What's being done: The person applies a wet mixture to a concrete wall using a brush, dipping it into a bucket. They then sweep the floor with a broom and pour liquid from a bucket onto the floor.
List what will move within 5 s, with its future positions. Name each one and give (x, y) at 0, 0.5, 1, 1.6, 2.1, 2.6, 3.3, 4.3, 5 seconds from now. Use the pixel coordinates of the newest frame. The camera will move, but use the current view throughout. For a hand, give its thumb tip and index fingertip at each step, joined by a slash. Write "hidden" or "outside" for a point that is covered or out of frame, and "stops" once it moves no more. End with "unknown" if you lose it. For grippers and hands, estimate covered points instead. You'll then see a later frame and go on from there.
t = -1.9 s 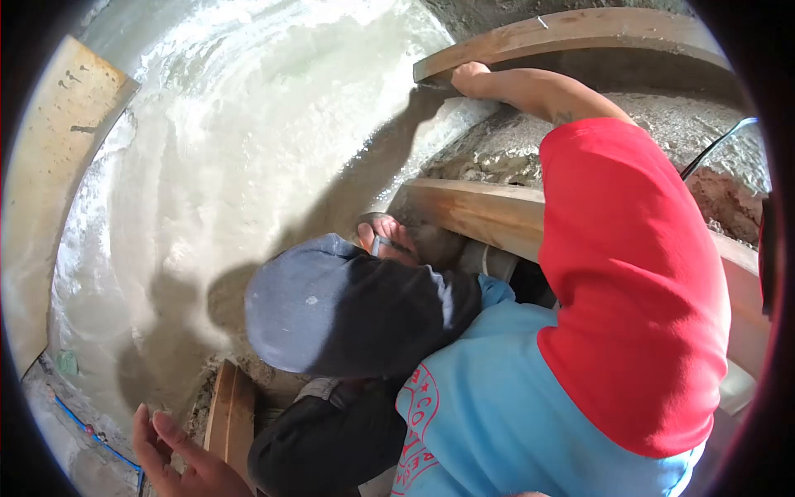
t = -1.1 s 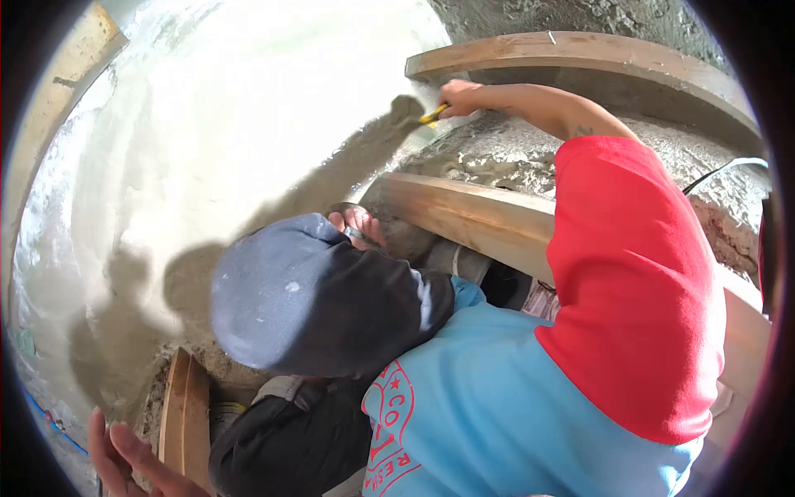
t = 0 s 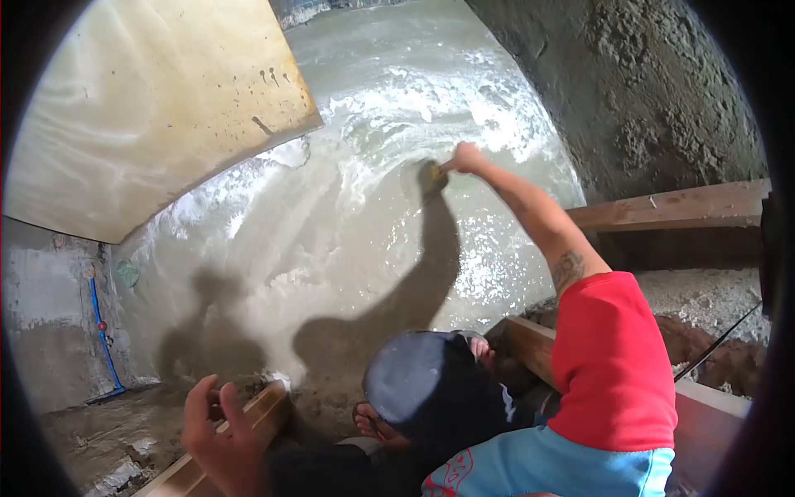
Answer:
yellow-handled paintbrush: (434, 173) (436, 148) (437, 127) (393, 144) (356, 161) (389, 177) (443, 205) (482, 178) hidden
left hand: (224, 387)/(218, 383) (226, 385)/(222, 384) (224, 385)/(220, 382) (228, 390)/(220, 386) (237, 398)/(224, 388) (220, 395)/(205, 386) (277, 347)/(266, 349) (309, 464)/(290, 446) unknown
right hand: (440, 167)/(462, 160) (428, 126)/(427, 128) (448, 124)/(463, 125) (424, 124)/(428, 121) (373, 155)/(387, 148) (407, 150)/(412, 146) (431, 199)/(435, 187) (486, 181)/(503, 179) unknown

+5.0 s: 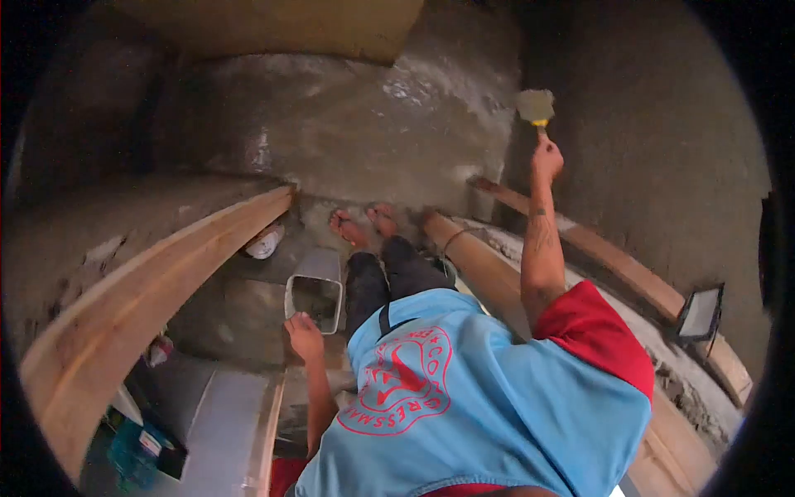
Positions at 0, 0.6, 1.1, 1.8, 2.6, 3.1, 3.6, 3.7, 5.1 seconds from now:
yellow-handled paintbrush: (537, 112) (573, 92) (576, 91) (717, 89) (581, 59) (595, 42) (599, 24) (585, 21) (203, 420)
left hand: (305, 313)/(301, 312) (321, 351)/(319, 353) (324, 349)/(326, 353) (318, 354)/(318, 357) (311, 374)/(311, 378) (312, 372)/(315, 375) (335, 377)/(334, 375) (336, 378)/(335, 375) (371, 394)/(377, 387)
right hand: (543, 132)/(544, 140) (582, 115)/(587, 116) (591, 115)/(597, 117) (713, 83)/(714, 85) (580, 78)/(582, 82) (592, 62)/(594, 67) (579, 55)/(573, 47) (568, 42)/(553, 37) (235, 417)/(241, 410)

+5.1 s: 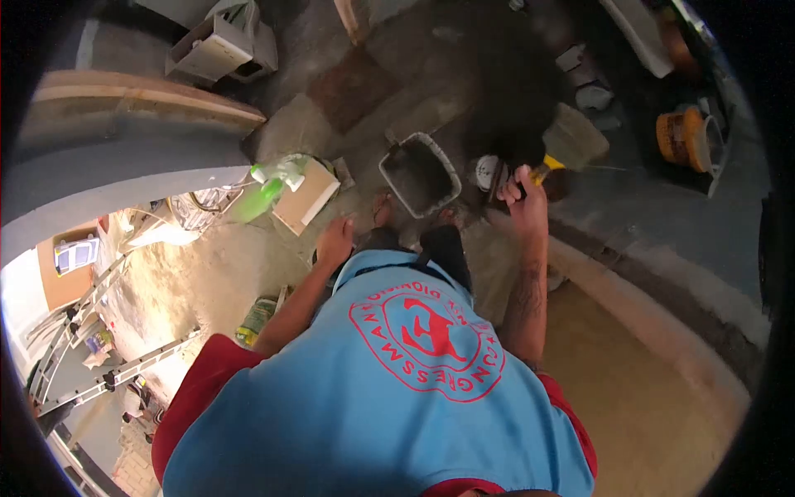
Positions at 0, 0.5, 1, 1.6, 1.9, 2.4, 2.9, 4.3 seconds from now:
yellow-handled paintbrush: (565, 148) (505, 123) (485, 167) (481, 174) (484, 170) (482, 90) outside outside
rectangular white plastic tub: (420, 175) (420, 175) (419, 176) (421, 176) (418, 176) (403, 109) (331, 41) outside
cement-coated metal trowel: (396, 147) (396, 147) (388, 160) (396, 152) (392, 152) (362, 80) (280, 35) outside
left hand: (350, 220)/(347, 224) (386, 185)/(384, 193) (373, 160)/(378, 163) (402, 153)/(389, 139) (392, 151)/(386, 148) (363, 65)/(355, 84) (279, 28)/(277, 46) outside/(233, 2)
right hand: (526, 166)/(521, 180) (490, 130)/(481, 134) (471, 176)/(466, 180) (462, 181)/(462, 187) (462, 179)/(461, 183) (465, 105)/(461, 110) (394, 16)/(398, 23) outside

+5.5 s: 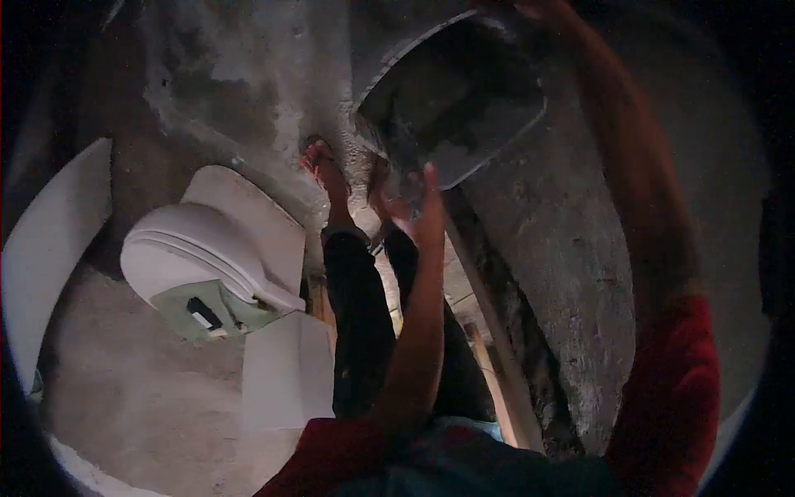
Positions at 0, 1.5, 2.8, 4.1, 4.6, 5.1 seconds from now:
yellow-handled paintbrush: hidden (489, 95) (483, 114) (511, 58) hidden hidden
cement-coated metal trowel: (405, 168) (442, 133) (401, 118) stops
left hand: (429, 164)/(404, 166) (427, 217)/(438, 210) (372, 187)/(380, 145) (389, 275)/(357, 251) (420, 349)/(398, 315) (356, 417)/(341, 373)
right hand: outside/(501, 4) (483, 114)/(479, 136) (491, 156)/(499, 151) (527, 63)/(529, 58) (526, 171)/(524, 163) (481, 442)/(487, 408)

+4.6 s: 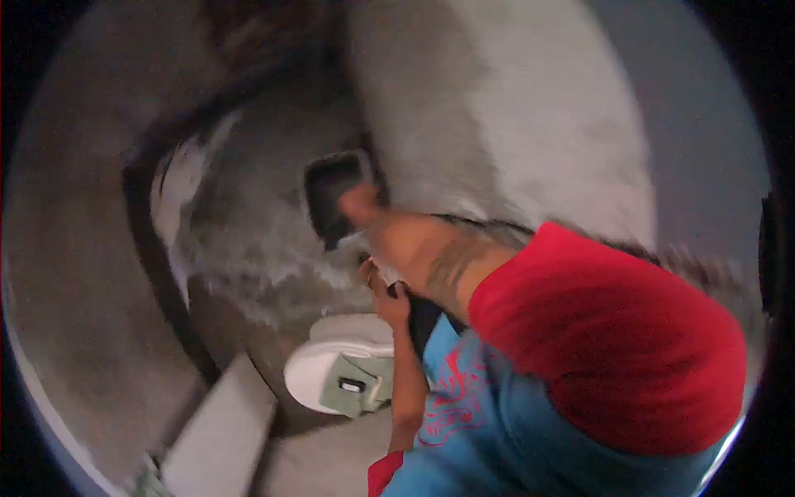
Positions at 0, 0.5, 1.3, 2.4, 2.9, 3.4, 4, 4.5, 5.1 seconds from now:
brown stick broom: hidden (579, 138) (579, 138) (579, 138) (579, 138) (579, 138) (584, 129) (653, 151) (619, 214)
left hand: (400, 283)/(379, 280) (377, 325)/(367, 315) (575, 265)/(562, 256) unknown
right hand: (341, 200)/(346, 196) (445, 289)/(441, 273) (602, 301)/(593, 298) unknown

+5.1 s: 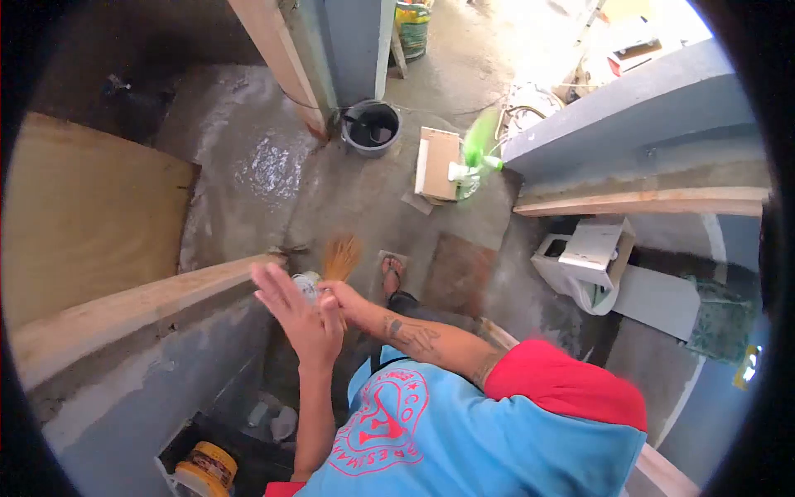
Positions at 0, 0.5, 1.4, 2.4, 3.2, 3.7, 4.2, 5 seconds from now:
brown stick broom: (337, 267) (381, 264) (459, 332) (452, 315) (451, 324) (484, 313) (515, 301) (507, 335)
round gray bucket with white handle: (370, 127) (370, 127) (370, 127) (369, 133) (356, 130) (320, 213) (293, 347) (273, 354)
black plastic dipper: (359, 127) (359, 127) (359, 127) (361, 137) (344, 133) (309, 225) (292, 351) hidden
left hand: (336, 289)/(281, 263) (325, 227)/(313, 213) (336, 137)/(339, 140) (354, 166)/(352, 165) (375, 122)/(370, 140) (341, 196)/(343, 225) (290, 351)/(308, 358) (270, 373)/(272, 365)
right hand: (314, 294)/(318, 299) (385, 250)/(382, 264) (439, 297)/(446, 300) (428, 279)/(450, 287) (449, 289)/(456, 302) (479, 290)/(484, 296) (492, 309)/(498, 316) (480, 353)/(486, 358)

